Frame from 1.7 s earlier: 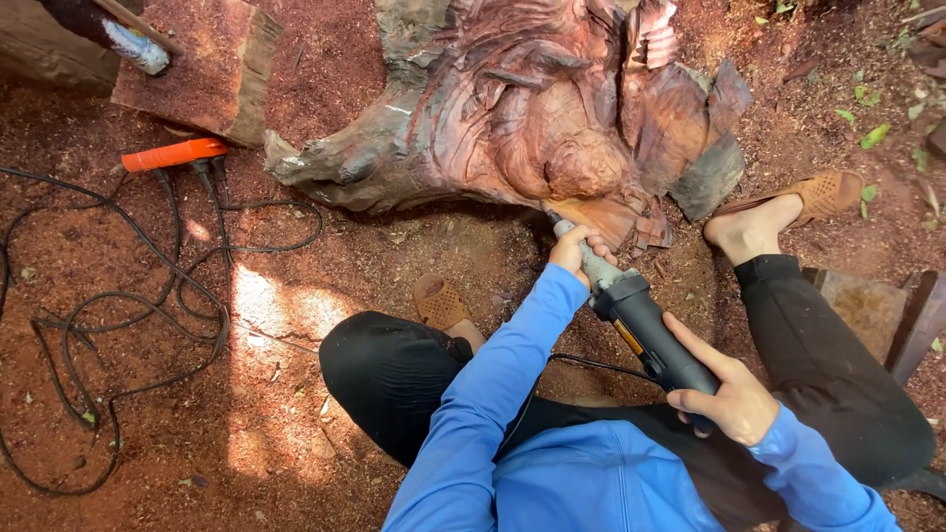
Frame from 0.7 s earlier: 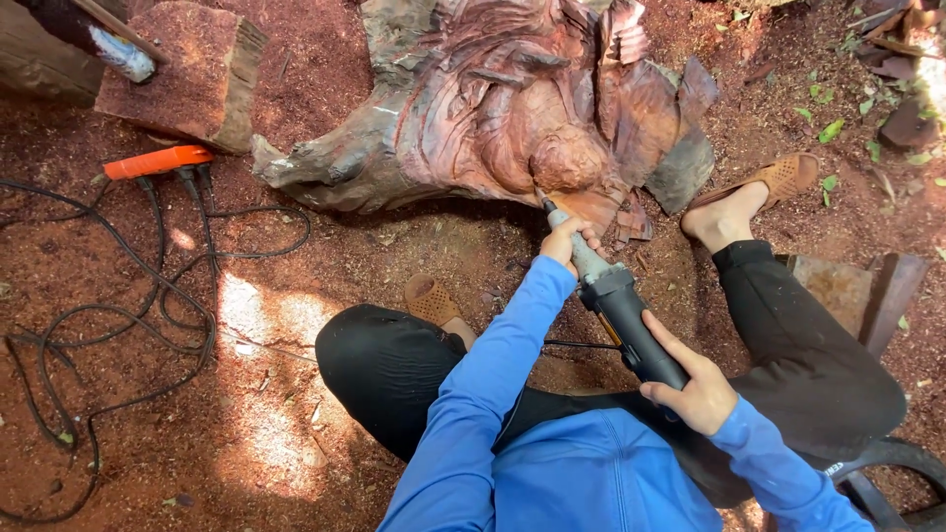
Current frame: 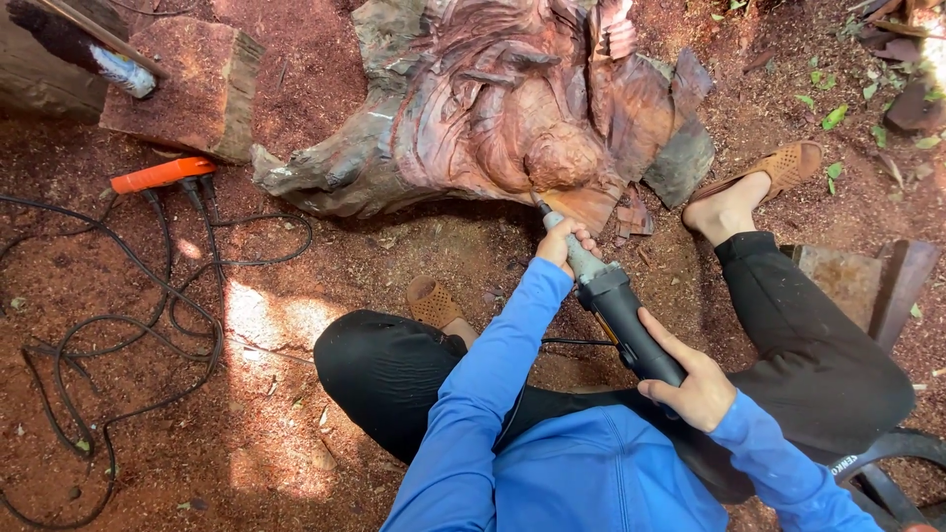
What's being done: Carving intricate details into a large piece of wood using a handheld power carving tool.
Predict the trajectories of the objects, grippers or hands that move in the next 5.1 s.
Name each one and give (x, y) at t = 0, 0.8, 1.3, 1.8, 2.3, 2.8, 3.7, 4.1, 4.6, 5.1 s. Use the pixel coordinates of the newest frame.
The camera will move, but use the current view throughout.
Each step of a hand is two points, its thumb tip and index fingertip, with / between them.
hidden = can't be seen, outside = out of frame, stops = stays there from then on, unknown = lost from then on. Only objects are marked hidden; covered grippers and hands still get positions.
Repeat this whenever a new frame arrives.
black and grey power carving grinder: (609, 297) (635, 323) (731, 338) (764, 267) (746, 241) (742, 246) (742, 252) (745, 248) (755, 256) (764, 239)
left hand: (577, 223)/(576, 225) (590, 244)/(588, 249) (706, 209)/(712, 213) (690, 174)/(687, 185) (668, 183)/(657, 173) (660, 186)/(660, 190) (667, 189)/(665, 193) (676, 186)/(653, 173) (702, 180)/(694, 188) (684, 178)/(680, 182)
right hand: (651, 396)/(643, 310) (698, 431)/(679, 343) (761, 471)/(780, 359) (850, 357)/(823, 268) (836, 293)/(809, 235) (826, 301)/(798, 243) (825, 307)/(801, 249) (826, 306)/(801, 244) (817, 328)/(780, 269) (849, 287)/(831, 233)

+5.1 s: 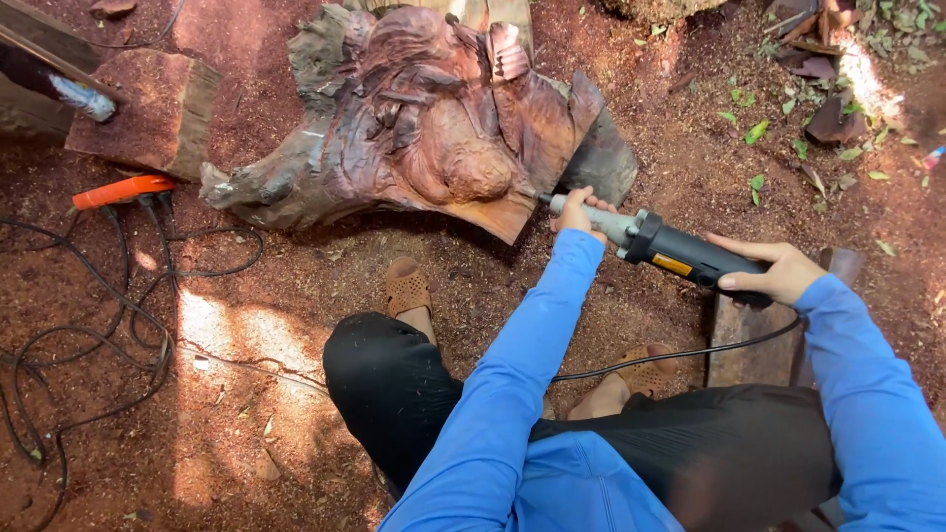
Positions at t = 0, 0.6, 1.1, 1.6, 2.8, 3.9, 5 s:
black and grey power carving grinder: (655, 244) (651, 247) (651, 250) (648, 255) (640, 249) (645, 243) (625, 285)
left hand: (583, 188)/(582, 192) (581, 197)/(580, 198) (583, 198)/(581, 202) (580, 201)/(578, 207) (572, 201)/(567, 191) (578, 193)/(576, 185) (583, 198)/(570, 212)
right hand: (727, 288)/(712, 237) (722, 284)/(706, 241) (721, 292)/(706, 247) (715, 296)/(701, 251) (710, 292)/(693, 244) (714, 288)/(699, 241) (640, 353)/(655, 299)

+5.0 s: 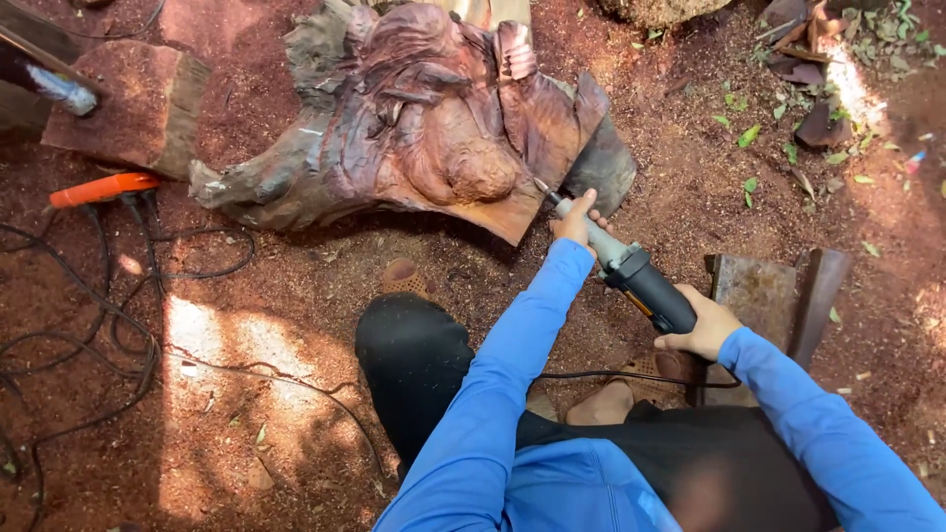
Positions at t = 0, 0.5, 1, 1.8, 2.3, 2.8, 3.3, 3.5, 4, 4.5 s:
left hand: (590, 189)/(575, 204) (593, 206)/(579, 213) (594, 209)/(584, 216) (593, 213)/(585, 218) (593, 214)/(588, 217) (593, 214)/(586, 218) (586, 210)/(584, 208) (588, 203)/(583, 199) stops
right hand: (649, 342)/(663, 288) (655, 344)/(662, 295) (659, 346)/(663, 299) (657, 351)/(662, 301) (660, 351)/(664, 300) (663, 349)/(666, 297) (674, 340)/(674, 288) (672, 333)/(672, 280) (645, 337)/(649, 286) (644, 340)/(648, 289)

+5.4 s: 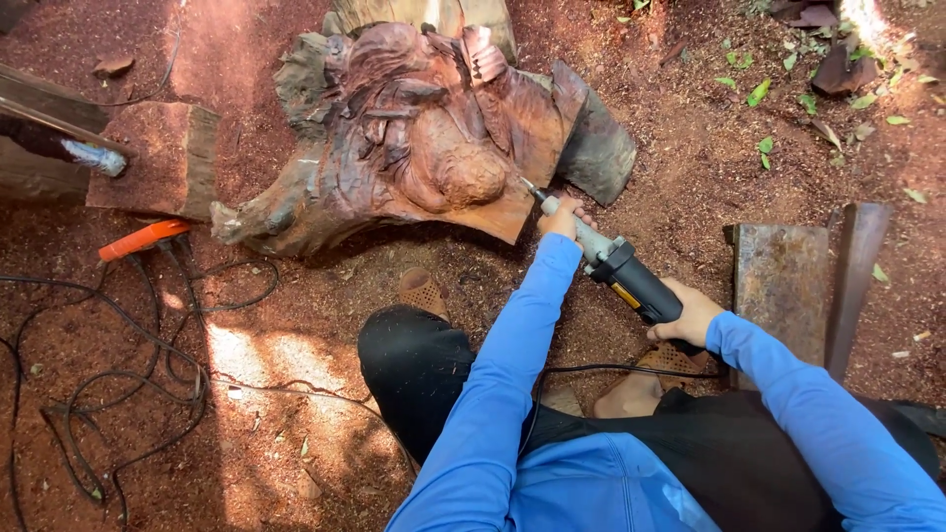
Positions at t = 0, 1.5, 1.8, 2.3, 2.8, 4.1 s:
left hand: (577, 198)/(577, 204) (579, 201)/(577, 210) (579, 206)/(574, 213) (582, 198)/(570, 209) (583, 201)/(569, 213) (577, 181)/(589, 175)
right hand: (641, 336)/(645, 286) (650, 338)/(652, 286) (657, 336)/(655, 282) (659, 332)/(660, 280) (677, 328)/(674, 273) (680, 344)/(674, 257)

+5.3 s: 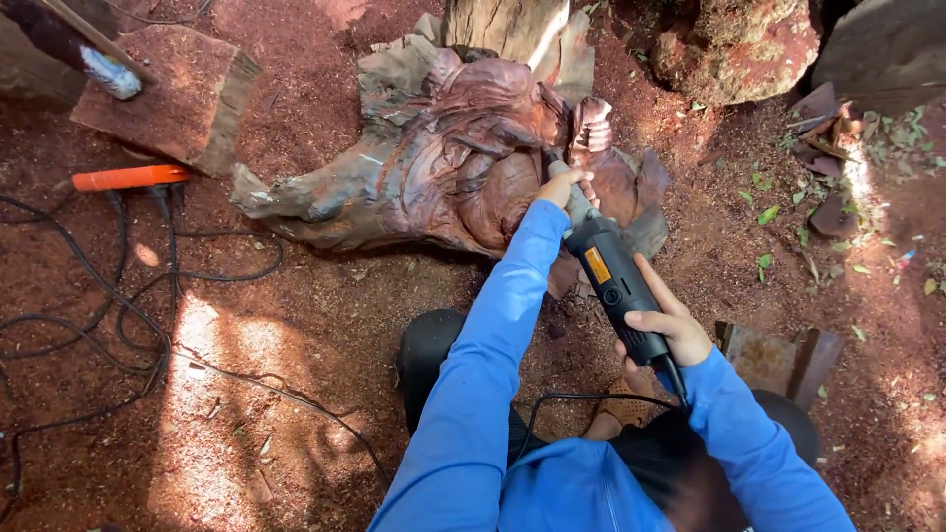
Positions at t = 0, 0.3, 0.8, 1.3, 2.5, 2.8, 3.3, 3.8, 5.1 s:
black and grey power carving grinder: (600, 254) (605, 257) (617, 261) (623, 272) (592, 262) (597, 259) stops
left hand: (592, 171)/(589, 184) (592, 176)/(592, 191) (601, 185)/(604, 199) (600, 194)/(609, 208) (592, 186)/(591, 195) (585, 176)/(580, 189) (587, 184)/(593, 195) (588, 178)/(587, 187) (587, 183)/(592, 194)
right hand: (629, 317)/(639, 255) (632, 318)/(639, 257) (649, 321)/(651, 260) (660, 334)/(656, 271) (604, 342)/(629, 277) (609, 333)/(630, 267) (621, 335)/(639, 265) (611, 326)/(631, 259) (618, 330)/(635, 260)

